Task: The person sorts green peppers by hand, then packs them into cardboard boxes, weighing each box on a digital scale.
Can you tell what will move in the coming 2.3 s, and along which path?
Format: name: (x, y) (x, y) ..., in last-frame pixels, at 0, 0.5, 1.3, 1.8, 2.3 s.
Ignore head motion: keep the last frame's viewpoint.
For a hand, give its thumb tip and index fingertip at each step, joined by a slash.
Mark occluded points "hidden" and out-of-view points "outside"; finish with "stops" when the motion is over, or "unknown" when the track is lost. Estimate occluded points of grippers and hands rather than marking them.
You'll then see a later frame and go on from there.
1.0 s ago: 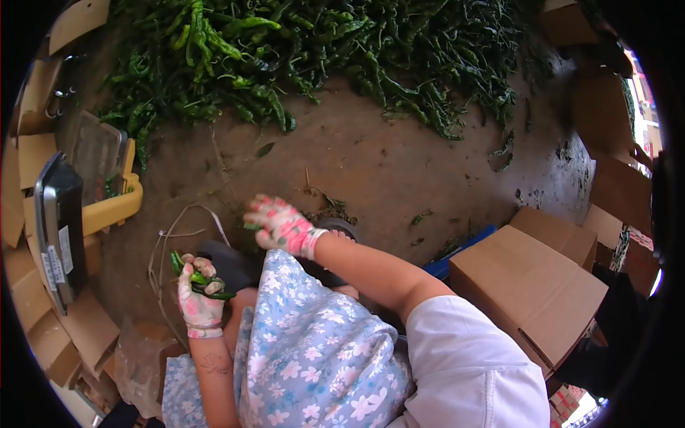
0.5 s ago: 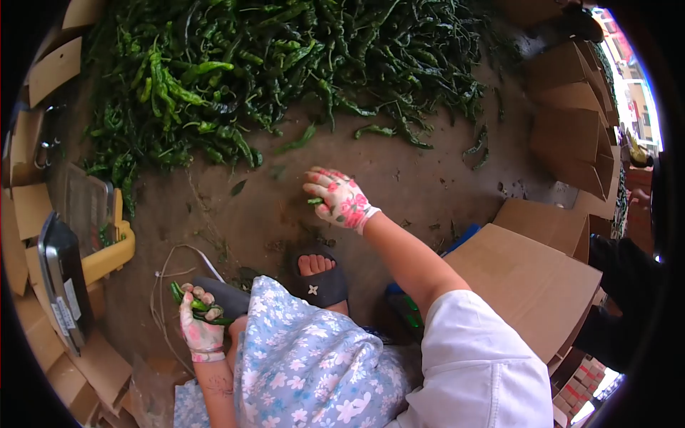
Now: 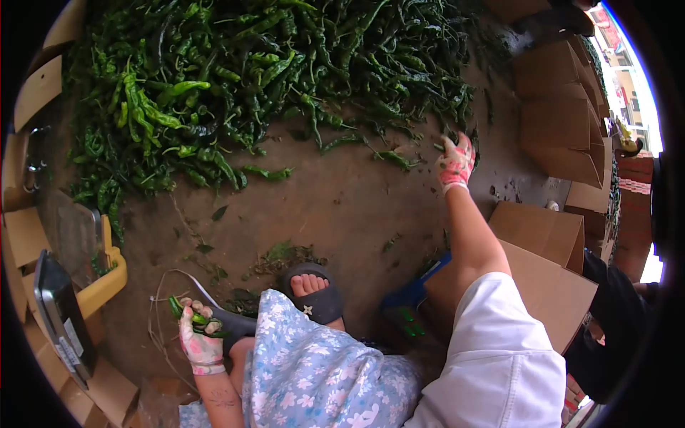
bunch of green peppers: (196, 318) (202, 310) (205, 311) (203, 319) (169, 366)
clump of pepper leaves and scraps: hidden (406, 155) (418, 141) (394, 190) (268, 262)
left hand: (183, 308)/(185, 300) (193, 301)/(194, 294) (198, 302)/(197, 294) (191, 309)/(192, 300) (151, 359)/(150, 351)
right hand: (442, 153)/(441, 136) (404, 147)/(403, 135) (426, 129)/(423, 112) (403, 193)/(400, 173) (288, 271)/(276, 242)

